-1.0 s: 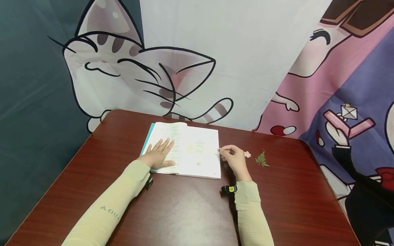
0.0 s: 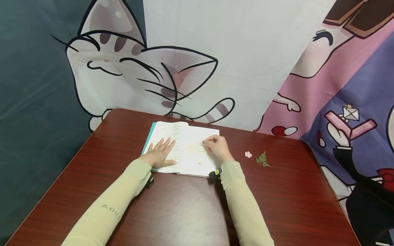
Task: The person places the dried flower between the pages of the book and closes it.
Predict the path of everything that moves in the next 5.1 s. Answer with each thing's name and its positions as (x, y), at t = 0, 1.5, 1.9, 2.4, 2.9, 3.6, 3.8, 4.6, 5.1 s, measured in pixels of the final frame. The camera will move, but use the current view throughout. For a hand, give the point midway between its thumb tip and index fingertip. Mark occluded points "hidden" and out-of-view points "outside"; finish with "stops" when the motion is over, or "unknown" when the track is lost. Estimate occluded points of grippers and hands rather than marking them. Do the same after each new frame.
small purple dried flower: (203, 143) (200, 143) (200, 142) (200, 142) (200, 142) (200, 142) (200, 142) (200, 142) (196, 140)
right hand: (204, 143) (202, 142) (207, 143) (219, 147) (220, 151) (218, 151) (219, 151) (220, 149) (221, 142)

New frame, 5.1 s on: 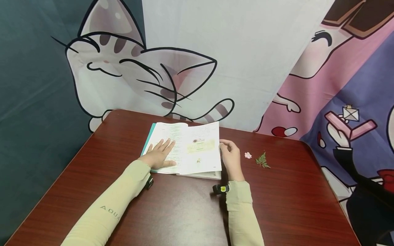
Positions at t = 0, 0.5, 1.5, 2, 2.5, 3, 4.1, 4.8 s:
left hand: (175, 152) (174, 152) (174, 153) (171, 157) (153, 136) (164, 136) (171, 153) (171, 153)
right hand: (220, 143) (204, 146) (185, 146) (184, 144) (182, 144) (182, 144) (183, 145) (199, 142)

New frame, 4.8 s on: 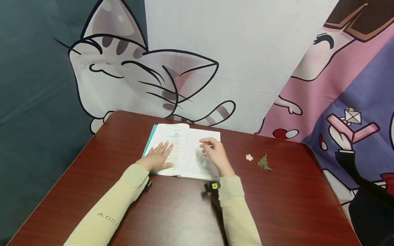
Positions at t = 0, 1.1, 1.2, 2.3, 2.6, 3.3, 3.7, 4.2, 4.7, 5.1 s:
pink dried flower: (249, 157) hidden hidden (245, 158) (245, 158) (244, 159) (244, 159) (243, 159) (243, 156) (236, 152)
right hand: (201, 144) (241, 147) (246, 149) (248, 157) (246, 158) (247, 157) (248, 156) (245, 159) (247, 155) (239, 150)

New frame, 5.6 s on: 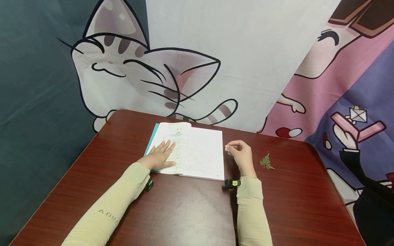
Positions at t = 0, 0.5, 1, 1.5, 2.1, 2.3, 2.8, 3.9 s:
pink dried flower: (227, 148) (216, 147) (207, 147) (202, 145) stops
right hand: (228, 146) (216, 146) (207, 146) (202, 145) (207, 143) (211, 142) (222, 144) (222, 149)

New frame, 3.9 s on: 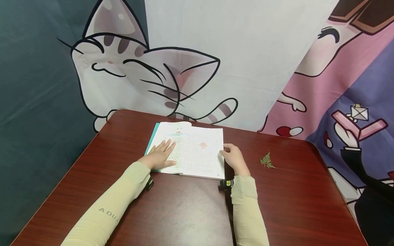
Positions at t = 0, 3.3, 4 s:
left hand: (175, 153) (156, 140) (174, 150)
right hand: (222, 148) (185, 144) (185, 144)

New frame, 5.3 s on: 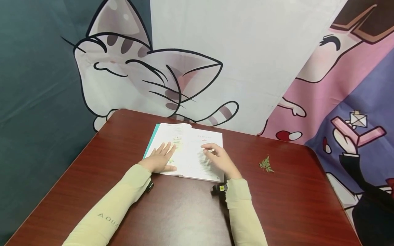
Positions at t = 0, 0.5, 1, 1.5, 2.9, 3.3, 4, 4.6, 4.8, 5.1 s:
green fern leaf: (266, 165) (266, 165) (266, 165) (266, 165) (263, 164) (262, 164) (259, 160) (245, 151) (239, 148) (232, 148)
right hand: (203, 150) (235, 147) (262, 151) (273, 160) (267, 168) (267, 170) (264, 162) (249, 150) (243, 149) (235, 147)

